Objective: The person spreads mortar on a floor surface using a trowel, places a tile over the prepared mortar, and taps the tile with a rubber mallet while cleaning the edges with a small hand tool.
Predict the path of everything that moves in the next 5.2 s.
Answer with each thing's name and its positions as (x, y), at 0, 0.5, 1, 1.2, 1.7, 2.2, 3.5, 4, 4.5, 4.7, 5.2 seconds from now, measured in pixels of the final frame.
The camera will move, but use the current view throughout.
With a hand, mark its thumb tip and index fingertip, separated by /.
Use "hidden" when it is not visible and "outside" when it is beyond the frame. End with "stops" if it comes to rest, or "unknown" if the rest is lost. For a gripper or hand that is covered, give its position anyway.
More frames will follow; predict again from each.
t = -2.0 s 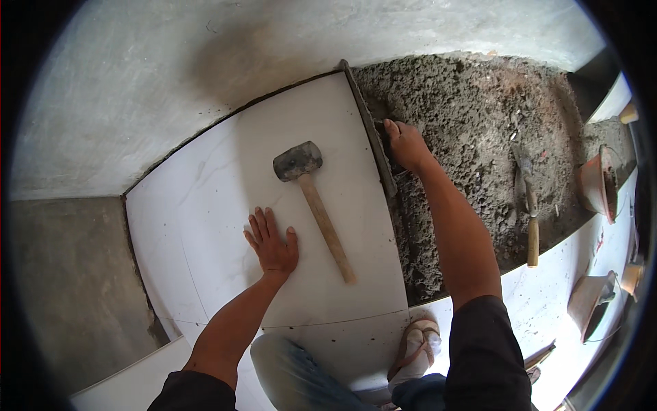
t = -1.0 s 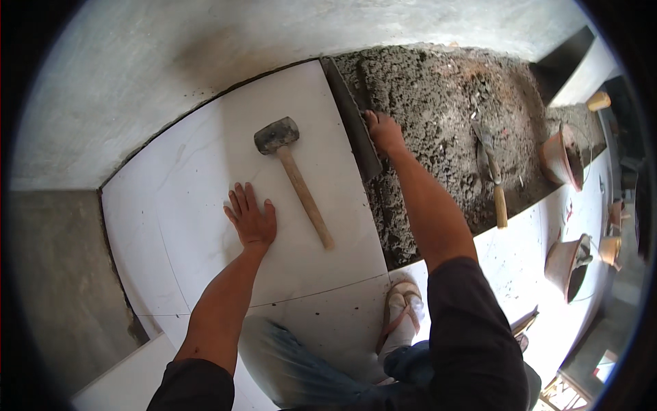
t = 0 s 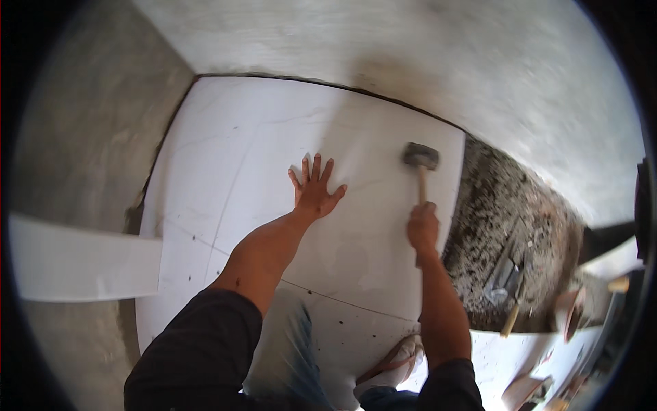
rubber mallet with wooden handle: (422, 180) (456, 143) (437, 161) (439, 152) (425, 158) (435, 147) (425, 189) (451, 189) (458, 201) (447, 191) (437, 195)
left hand: (343, 189)/(329, 162) (278, 170)/(256, 151) stops
right hand: (415, 206)/(421, 207) (441, 171)/(441, 184) (443, 178)/(439, 195) (441, 174)/(430, 193) (438, 176)/(428, 196) (425, 188)/(420, 200) (431, 212)/(422, 228) (440, 224)/(427, 244) (442, 225)/(424, 244) (432, 223)/(412, 246) (419, 226)/(405, 250)

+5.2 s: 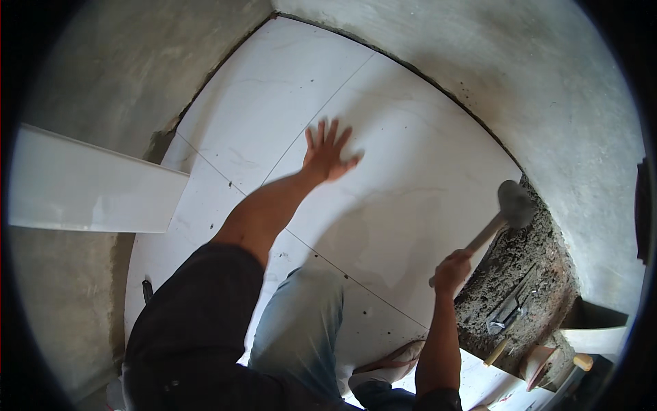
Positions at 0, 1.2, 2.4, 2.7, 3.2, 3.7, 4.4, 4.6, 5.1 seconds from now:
rubber mallet with wooden handle: (494, 226) (460, 195) (490, 196) (462, 185) (488, 185) (495, 215) (490, 209) (486, 210) (463, 198)
right hand: (465, 246)/(444, 263) (450, 232)/(447, 248) (455, 219)/(452, 236) (459, 213)/(454, 230) (468, 226)/(462, 242) (467, 236)/(462, 251) (459, 231)/(457, 245) (465, 224)/(456, 239) (462, 223)/(457, 237)

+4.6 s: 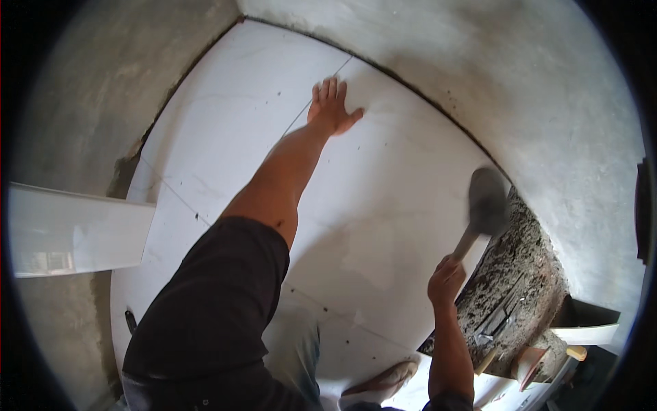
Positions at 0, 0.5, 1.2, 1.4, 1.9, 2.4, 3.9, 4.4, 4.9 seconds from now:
rubber mallet with wooden handle: (474, 230) (449, 217) (444, 210) (461, 219) (471, 199) hidden (417, 382) (432, 390) (432, 390)
large white marble-look tile: (368, 201) (368, 201) (368, 201) (368, 201) (368, 201) (368, 201) (368, 201) (368, 201) (387, 203)
left hand: (358, 121)/(341, 92) (363, 100)/(346, 73) (369, 91)/(351, 64) (372, 94)/(354, 68) (365, 99)/(349, 72) unknown
right hand: (451, 248)/(441, 262) (448, 246)/(442, 259) (453, 244)/(446, 260) (454, 252)/(447, 263) (463, 240)/(454, 256) (479, 232)/(470, 250) (399, 401)/(394, 407) (425, 327)/(424, 325) (441, 317)/(421, 324)

